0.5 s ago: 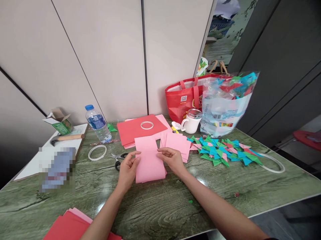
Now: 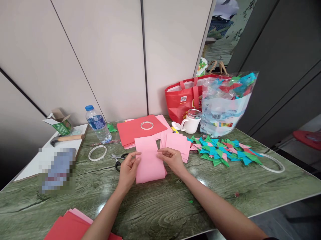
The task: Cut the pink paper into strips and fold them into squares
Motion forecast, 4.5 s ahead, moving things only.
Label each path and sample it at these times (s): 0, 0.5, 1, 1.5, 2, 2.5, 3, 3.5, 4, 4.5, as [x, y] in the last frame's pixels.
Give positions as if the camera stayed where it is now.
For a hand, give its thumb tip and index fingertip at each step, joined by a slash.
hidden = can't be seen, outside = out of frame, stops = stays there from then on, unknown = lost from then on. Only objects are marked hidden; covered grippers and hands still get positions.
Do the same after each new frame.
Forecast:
pink paper strip: [150, 166] [151, 170] [151, 169] [153, 157] [152, 157] [152, 158] [153, 157] [153, 156] [154, 160] [153, 172]
left hand: [141, 158]/[141, 155] [144, 160]/[144, 157] [145, 160]/[144, 155] [153, 168]/[146, 152] [152, 165]/[150, 162] [148, 163]/[149, 160] [146, 161]/[145, 161] [144, 159]/[144, 158] [144, 161]/[140, 145] [148, 165]/[153, 157]
right hand: [158, 156]/[158, 152] [156, 159]/[153, 157] [156, 158]/[154, 156] [162, 151]/[162, 147] [162, 150]/[162, 147] [162, 150]/[162, 146] [163, 149]/[163, 146] [163, 149]/[163, 145] [162, 150]/[161, 147] [156, 159]/[156, 157]

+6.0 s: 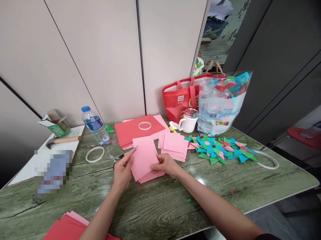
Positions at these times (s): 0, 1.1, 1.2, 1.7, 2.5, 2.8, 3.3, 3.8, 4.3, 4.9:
pink paper strip: [144, 161] [143, 157] [147, 156] [144, 153] [140, 152] [144, 154] [149, 152] [171, 142] stops
pink paper strip: [146, 140] [146, 140] [146, 140] [146, 140] [146, 140] [146, 140] [146, 140] [146, 140] [146, 140] [148, 155]
left hand: [135, 157]/[135, 149] [133, 155]/[124, 142] [140, 158]/[130, 145] [151, 166]/[150, 166] [146, 164]/[146, 164] [148, 166]/[147, 168] [144, 163]/[142, 161] [151, 176]/[149, 163] [149, 178]/[151, 173] [146, 167]/[147, 168]
right hand: [151, 168]/[151, 165] [150, 169]/[150, 163] [151, 163]/[152, 159] [150, 164]/[151, 159] [154, 158]/[155, 153] [158, 151]/[158, 149] [153, 161]/[153, 153] [175, 145]/[179, 135] [153, 174]/[149, 166] [154, 173]/[154, 173]

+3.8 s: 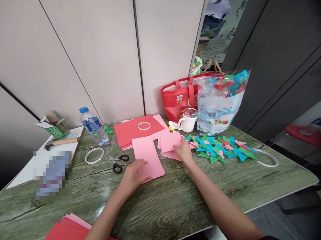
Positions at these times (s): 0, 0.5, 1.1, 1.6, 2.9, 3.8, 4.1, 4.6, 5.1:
pink paper strip: [147, 157] [147, 157] [147, 155] [146, 154] [148, 167] [149, 170] stops
left hand: [151, 176]/[148, 164] [149, 179]/[151, 174] [146, 167]/[147, 168] [130, 154]/[130, 156] [143, 163]/[145, 160] [142, 161]/[141, 157] [141, 161]/[141, 158] [142, 162]/[141, 156] [141, 162]/[141, 159]
right hand: [175, 145]/[178, 135] [153, 175]/[149, 166] [153, 174]/[153, 174] [153, 165]/[153, 165] [153, 161]/[150, 157] stops

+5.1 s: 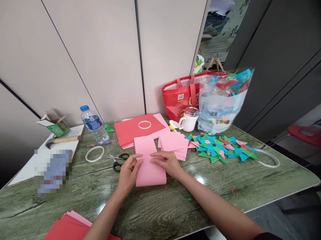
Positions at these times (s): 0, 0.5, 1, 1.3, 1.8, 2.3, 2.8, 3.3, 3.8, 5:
pink paper strip: [150, 169] [150, 170] [150, 171] [150, 171] [149, 170] [149, 170] [150, 172] [152, 164] [151, 160] [152, 158]
left hand: [142, 161]/[142, 157] [142, 160]/[142, 157] [142, 160]/[141, 159] [142, 161]/[142, 158] [141, 160]/[141, 159] [141, 159]/[140, 159] [142, 161]/[142, 160] [146, 163]/[142, 153] [151, 166]/[147, 159] [146, 162]/[147, 158]
right hand: [152, 161]/[150, 156] [151, 162]/[150, 157] [151, 162]/[149, 157] [151, 162]/[149, 158] [152, 160]/[151, 156] [152, 159]/[152, 157] [152, 161]/[149, 159] [155, 154]/[153, 155] [159, 150]/[157, 150] [161, 148]/[159, 148]

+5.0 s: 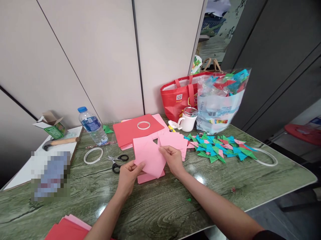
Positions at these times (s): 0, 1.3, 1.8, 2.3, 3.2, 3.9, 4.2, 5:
pink paper strip: [151, 159] [151, 165] [150, 173] [143, 163] [142, 159] [145, 161] [145, 160] [146, 156]
left hand: [146, 163]/[146, 160] [145, 164]/[139, 148] [147, 166]/[151, 157] [134, 158]/[135, 148] [131, 158]/[129, 147] [135, 160]/[135, 149] [135, 160]/[136, 149] [135, 157]/[131, 146]
right hand: [160, 149]/[158, 149] [157, 152]/[155, 152] [153, 159]/[151, 159] [150, 173]/[148, 167] [151, 166]/[154, 164] [146, 175]/[147, 164] [148, 174]/[148, 164] [151, 162]/[149, 157]

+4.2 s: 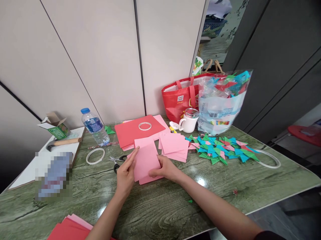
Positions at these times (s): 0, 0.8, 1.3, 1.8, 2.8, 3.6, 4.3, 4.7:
pink paper strip: [147, 161] [148, 157] [147, 153] [144, 153] [171, 143] stops
pink paper strip: [145, 141] [145, 141] [145, 141] [145, 141] [145, 141] [148, 155] [148, 158] [147, 160]
left hand: [137, 161]/[137, 149] [137, 158]/[133, 147] [150, 166]/[146, 161] [146, 164]/[142, 160] [150, 173]/[147, 164] [141, 161]/[142, 163] [135, 157]/[134, 160] [134, 156]/[130, 153]
right hand: [149, 174]/[149, 165] [152, 163]/[151, 158] [152, 165]/[151, 156] [156, 161]/[157, 147] [178, 149]/[176, 138] [153, 164]/[152, 166] [156, 158]/[159, 162] [154, 170]/[150, 169]

